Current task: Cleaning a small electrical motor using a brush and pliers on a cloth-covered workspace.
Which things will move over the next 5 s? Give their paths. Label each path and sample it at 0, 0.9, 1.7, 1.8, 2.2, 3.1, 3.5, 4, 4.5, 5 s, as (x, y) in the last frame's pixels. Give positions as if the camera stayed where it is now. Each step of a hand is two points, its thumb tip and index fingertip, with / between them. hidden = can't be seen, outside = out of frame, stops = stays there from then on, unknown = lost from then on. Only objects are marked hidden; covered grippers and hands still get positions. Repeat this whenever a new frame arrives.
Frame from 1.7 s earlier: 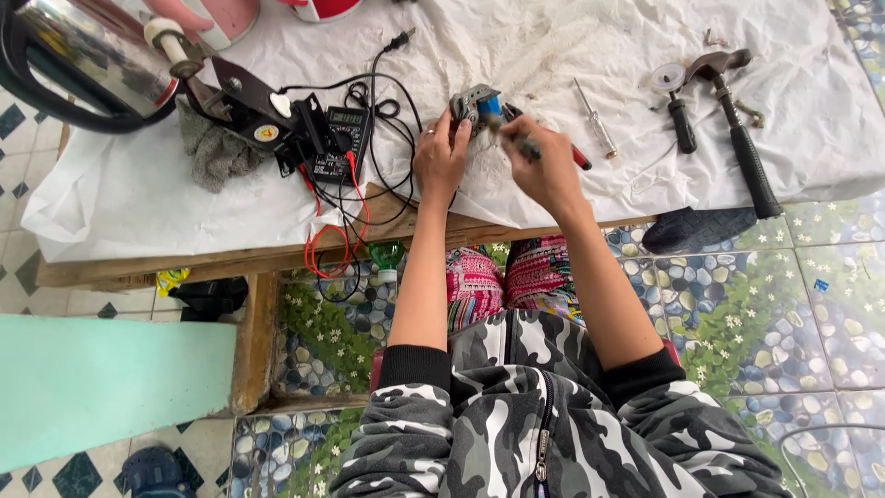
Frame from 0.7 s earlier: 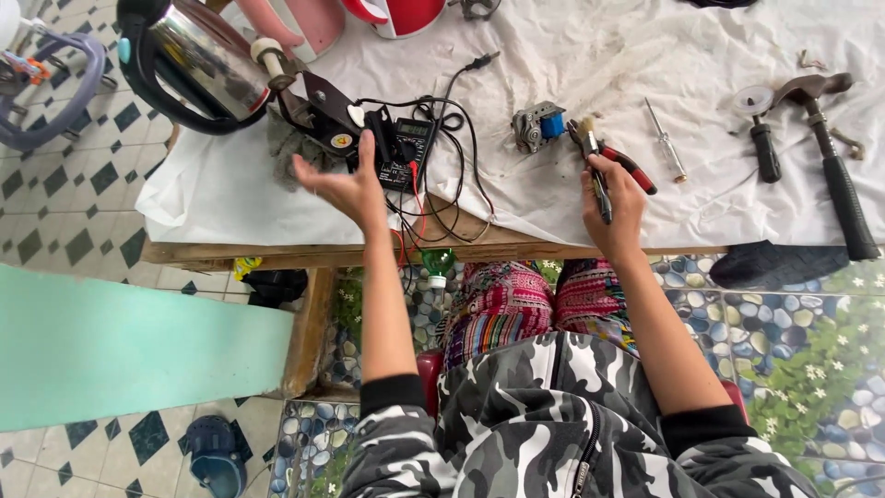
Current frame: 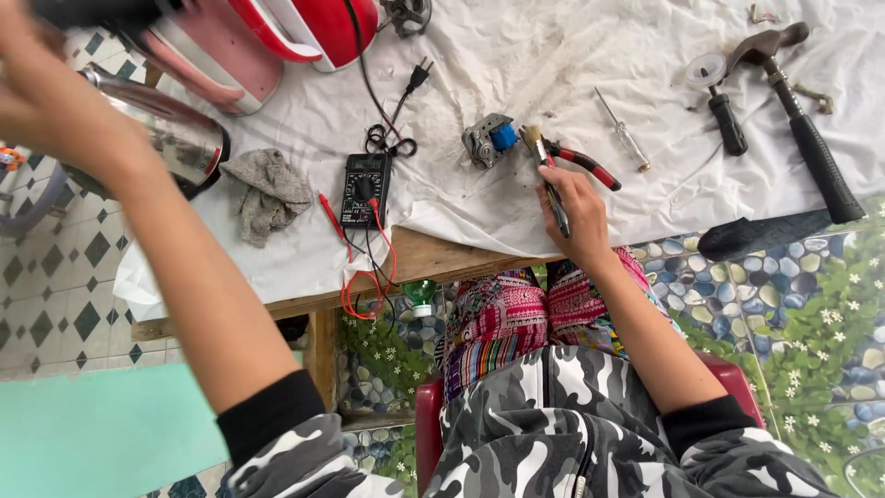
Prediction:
small electric motor with blue coil: (489, 140) (489, 140) (489, 140) (489, 140) (489, 140) (489, 140) (489, 140) (489, 140) (489, 140) (533, 176)
paintbrush with dark handle: (548, 180) (522, 183) (522, 203) (524, 204) (537, 213) (524, 216) (524, 216) (530, 218) (539, 232) (687, 150)
black fan mount with yellow sticker: (118, 11) outside outside outside outside outside outside outside hidden hidden
black power cord with plug: (387, 131) (535, 5) (535, 5) (535, 5) (515, 77) hidden hidden hidden hidden hidden
left hand: (100, 26)/outside outside outside (514, 33)/outside (484, 133)/(480, 122) unknown
right hand: (537, 188)/(537, 173) (521, 192)/(527, 163) (525, 206)/(530, 177) (529, 203)/(531, 179) (536, 204)/(536, 187) (525, 229)/(529, 200) (526, 230)/(529, 205) (531, 228)/(533, 207) (545, 219)/(541, 206) (694, 171)/(678, 156)

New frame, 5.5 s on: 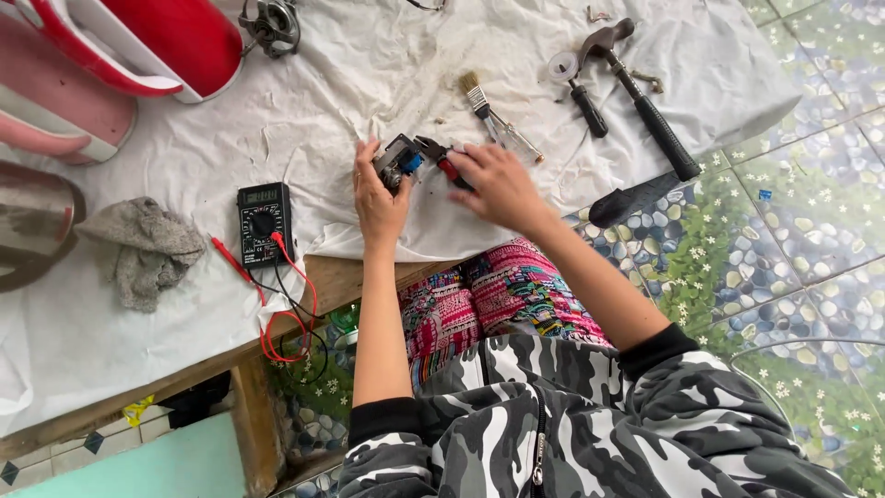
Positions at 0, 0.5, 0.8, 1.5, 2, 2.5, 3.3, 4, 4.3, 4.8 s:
small electric motor with blue coil: (398, 160) (396, 159) (396, 156) (393, 159) (391, 174) (393, 157) (386, 146) stops
red and black pliers: (442, 158) (447, 158) (446, 155) (445, 160) (415, 176) stops
claw hammer with black grip: (640, 100) (640, 100) (640, 100) (640, 100) (640, 100) (552, 96) (158, 291) (209, 292) (214, 285) (168, 289)
left hand: (408, 178)/(382, 144) (404, 176)/(382, 151) (402, 173)/(380, 150) (400, 174)/(379, 151) (398, 181)/(377, 159) (395, 171)/(371, 157) (399, 165)/(359, 144) stops
right hand: (445, 193)/(448, 153) (447, 185)/(453, 157) (445, 182)/(453, 155) (448, 183)/(460, 169) (540, 107)/(553, 93) (604, 87)/(610, 85) (434, 180)/(415, 152) (447, 198)/(433, 173) (446, 188)/(434, 163) (432, 181)/(418, 158)

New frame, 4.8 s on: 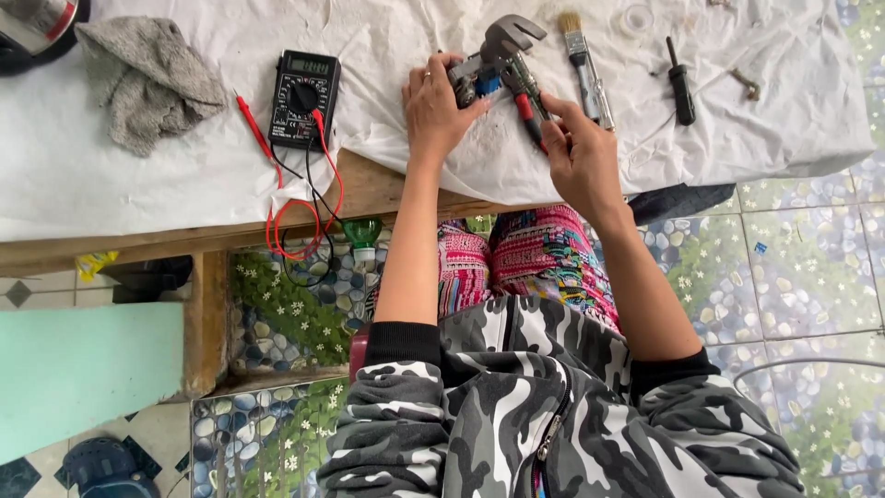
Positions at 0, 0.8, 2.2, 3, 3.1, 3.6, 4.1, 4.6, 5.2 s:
small electric motor with blue coil: (474, 80) (469, 87) (474, 89) (475, 89) (475, 94) (471, 91) (473, 88) (449, 103) (458, 112)
claw hammer with black grip: (538, 100) (522, 126) (531, 107) (572, 123) (556, 118) (549, 117) (601, 94) (699, 109) (707, 117)
left hand: (485, 103)/(459, 62) (493, 104)/(459, 63) (498, 108)/(450, 50) (494, 119)/(460, 60) (489, 128)/(468, 61) (485, 129)/(466, 58) (482, 131)/(463, 59) (472, 137)/(429, 74) (482, 130)/(443, 79)
right hand: (549, 130)/(545, 99) (532, 153)/(527, 123) (533, 123)/(529, 85) (559, 150)/(567, 112) (548, 152)/(553, 114) (553, 145)/(554, 111) (613, 120)/(621, 86) (696, 110)/(698, 87) (477, 99)/(473, 88)

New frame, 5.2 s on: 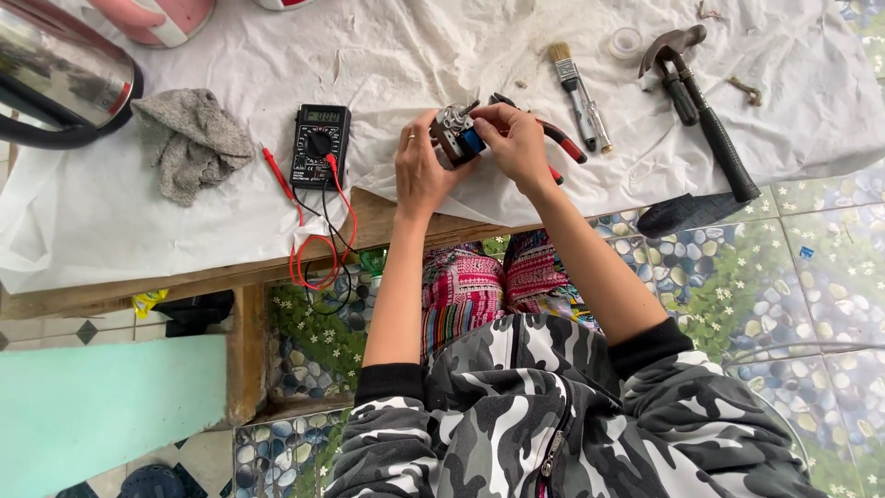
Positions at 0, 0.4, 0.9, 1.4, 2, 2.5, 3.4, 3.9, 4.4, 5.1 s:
red and black pliers: (553, 137) (553, 137) (553, 137) (553, 137) (553, 137) (545, 125) (506, 130) (504, 125) (511, 118) (523, 96)
left hand: (482, 149)/(440, 105) (483, 147)/(444, 105) (492, 156)/(448, 108) (454, 115)/(455, 151) (468, 127)/(443, 102) (483, 156)/(452, 110) (484, 156)/(443, 108) stops
right hand: (476, 120)/(472, 110) (475, 113)/(474, 112) (480, 117)/(475, 120) (490, 159)/(483, 137) (500, 158)/(495, 147) (531, 158)/(552, 120) (499, 170)/(515, 123) (504, 174)/(517, 127) (520, 151)/(530, 120) (497, 133)/(497, 134)

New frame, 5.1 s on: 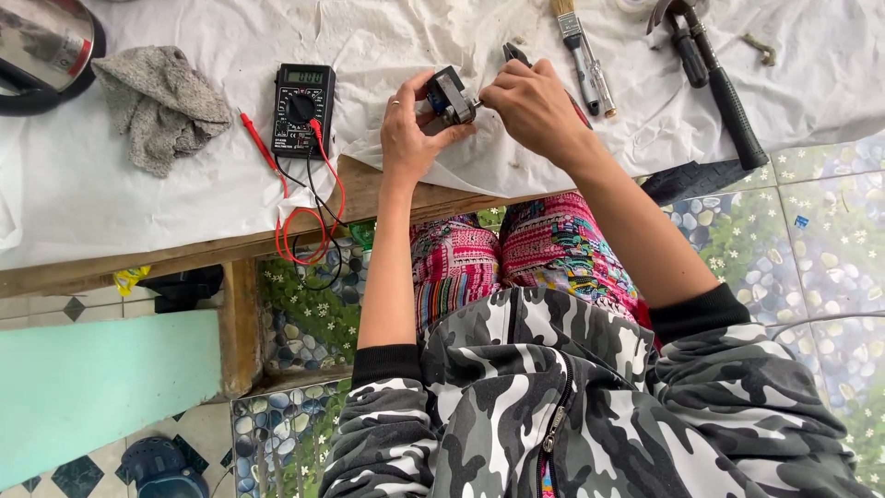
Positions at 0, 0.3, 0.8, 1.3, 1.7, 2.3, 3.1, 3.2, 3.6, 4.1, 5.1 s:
small electric motor with blue coil: (451, 97) (448, 93) (445, 98) (443, 93) (444, 106) (438, 93) (435, 102) stops
red and black pliers: (519, 59) (519, 59) (525, 82) (487, 115) (492, 112) (533, 71) (531, 83) stops
left hand: (478, 129)/(432, 73) (477, 129)/(431, 71) (474, 130)/(428, 73) (474, 129)/(427, 71) (474, 132)/(425, 73) (458, 118)/(421, 77) (455, 124)/(420, 83) (454, 123)/(419, 82) (453, 123)/(416, 81) (452, 121)/(413, 80) (462, 124)/(418, 77)
right hand: (491, 99)/(490, 101) (492, 97)/(491, 98) (526, 129)/(551, 76) (497, 152)/(509, 109) (506, 140)/(523, 86) (510, 111)/(516, 82) (487, 109)/(488, 103) (486, 111)/(480, 104) (483, 113)/(490, 110) (493, 117)/(496, 113) (503, 87)/(502, 77)

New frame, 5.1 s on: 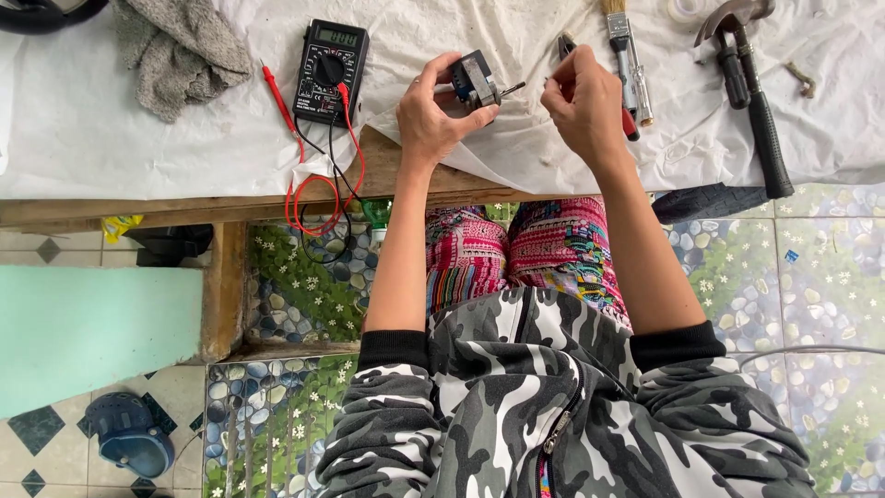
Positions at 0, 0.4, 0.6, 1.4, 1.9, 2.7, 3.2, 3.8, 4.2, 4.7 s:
right hand: (546, 79)/(548, 67) (514, 85)/(513, 75) (514, 90)/(510, 82) (514, 89)/(508, 82) (534, 88)/(537, 89) (504, 82)/(503, 75) (497, 89)/(498, 84) (500, 92)/(500, 85) (516, 94)/(508, 76) (565, 94)/(572, 63)

